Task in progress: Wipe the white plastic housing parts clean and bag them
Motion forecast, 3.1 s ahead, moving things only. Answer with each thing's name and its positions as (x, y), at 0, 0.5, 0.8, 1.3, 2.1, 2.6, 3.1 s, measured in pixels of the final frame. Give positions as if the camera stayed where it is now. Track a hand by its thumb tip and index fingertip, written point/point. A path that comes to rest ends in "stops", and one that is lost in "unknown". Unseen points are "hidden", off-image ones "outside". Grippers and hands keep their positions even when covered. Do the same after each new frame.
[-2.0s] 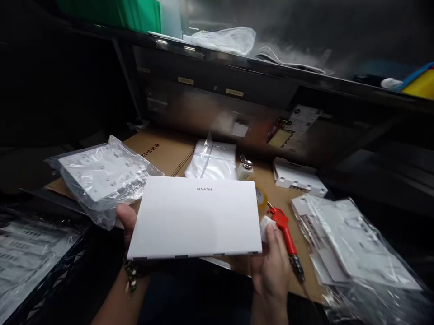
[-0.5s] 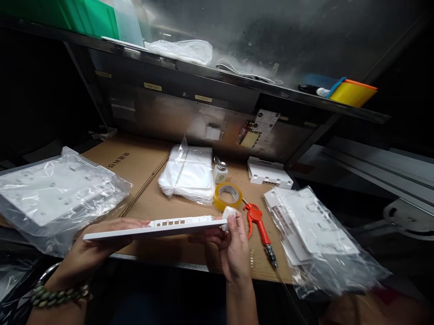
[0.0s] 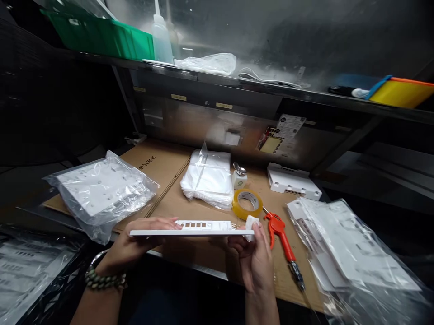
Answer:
white plastic housing cover: (193, 230) (209, 239) (195, 217) (195, 216) (177, 220) (182, 242) (192, 242)
small white wipe: (252, 224) (266, 235) (251, 221) (182, 256) (241, 229) (245, 205) (251, 206)
left hand: (166, 235)/(173, 233) (175, 212)/(193, 207) (173, 202)/(196, 197) (177, 198)/(200, 184) (142, 202)/(170, 191) (149, 212)/(165, 196) (165, 222)/(168, 206)
right hand: (253, 221)/(249, 225) (269, 231)/(258, 236) (245, 227)/(246, 220) (184, 261)/(176, 255) (241, 233)/(237, 227) (250, 209)/(246, 202) (250, 206)/(248, 203)

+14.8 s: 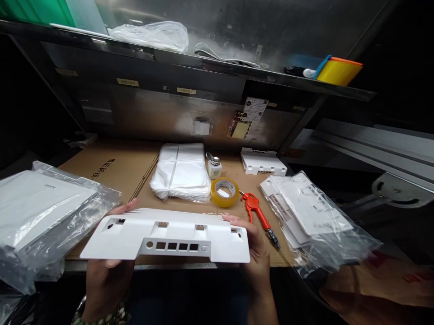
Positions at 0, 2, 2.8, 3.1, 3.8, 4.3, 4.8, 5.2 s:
white plastic housing cover: (168, 238) (172, 235) (173, 240) (139, 229) (145, 221) (151, 220) (140, 218) (144, 212)
small white wipe: (223, 192) (223, 192) (223, 192) (223, 192) (223, 192) (220, 190) (217, 159) (193, 173)
left hand: (120, 250)/(129, 205) (143, 232)/(145, 227) (149, 254)/(152, 241) (128, 242)/(124, 237) (139, 237)/(137, 229) (143, 238)/(143, 228) (134, 238)/(136, 225) (138, 235)/(141, 222)
right hand: (230, 237)/(232, 224) (232, 234)/(225, 224) (225, 228)/(221, 225) (225, 189)/(222, 186) (213, 165)/(216, 159) (222, 192)/(222, 193) (218, 159)/(217, 160) (190, 175)/(190, 172)

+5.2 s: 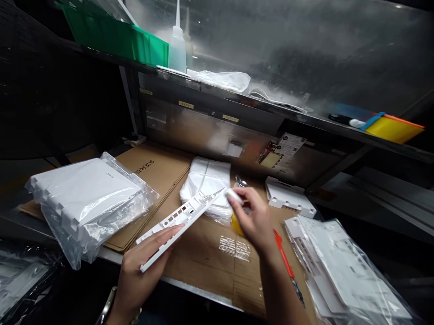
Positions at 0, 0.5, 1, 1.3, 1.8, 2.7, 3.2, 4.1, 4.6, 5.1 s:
white plastic housing cover: (182, 221) (191, 233) (190, 234) (191, 235) (193, 235) (195, 228) (198, 236) (199, 223) (195, 220) (181, 223)
small white wipe: (233, 196) (206, 244) (221, 233) (251, 213) (250, 214) (223, 224) (237, 231) (175, 280) (212, 254) (253, 236)
left hand: (171, 242)/(180, 231) (179, 252)/(193, 242) (178, 255)/(187, 246) (180, 259)/(188, 251) (180, 258)/(188, 253) (183, 247)/(192, 236) (188, 251)/(199, 243) (178, 206)/(175, 190) (167, 207)/(178, 192) (142, 206)/(165, 195)
right hand: (231, 198)/(229, 194) (207, 241)/(204, 239) (216, 234)/(214, 231) (246, 213)/(242, 212) (246, 215)/(242, 214) (223, 223)/(220, 222) (236, 235)/(232, 229) (183, 277)/(176, 273) (215, 256)/(211, 250) (252, 242)/(246, 233)

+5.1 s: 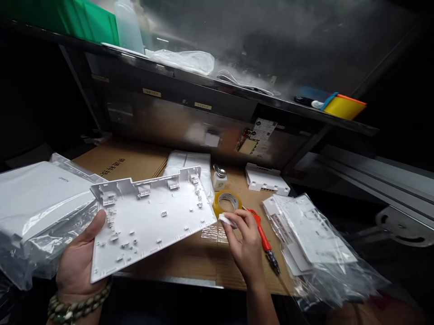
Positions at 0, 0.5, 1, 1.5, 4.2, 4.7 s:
white plastic housing cover: (153, 219) (157, 240) (168, 242) (178, 239) outside hidden
small white wipe: (226, 219) (232, 200) (234, 198) (192, 205) (225, 207) (225, 207)
red air blow gun: (262, 235) (262, 235) (262, 235) (262, 235) hidden (248, 248)
left hand: (101, 207)/(130, 192) (114, 221)/(123, 194) (130, 235)/(136, 219) (177, 231)/(165, 203) outside unknown
right hand: (227, 225)/(222, 218) (236, 205)/(232, 199) (234, 200)/(231, 197) (200, 214)/(195, 204) unknown

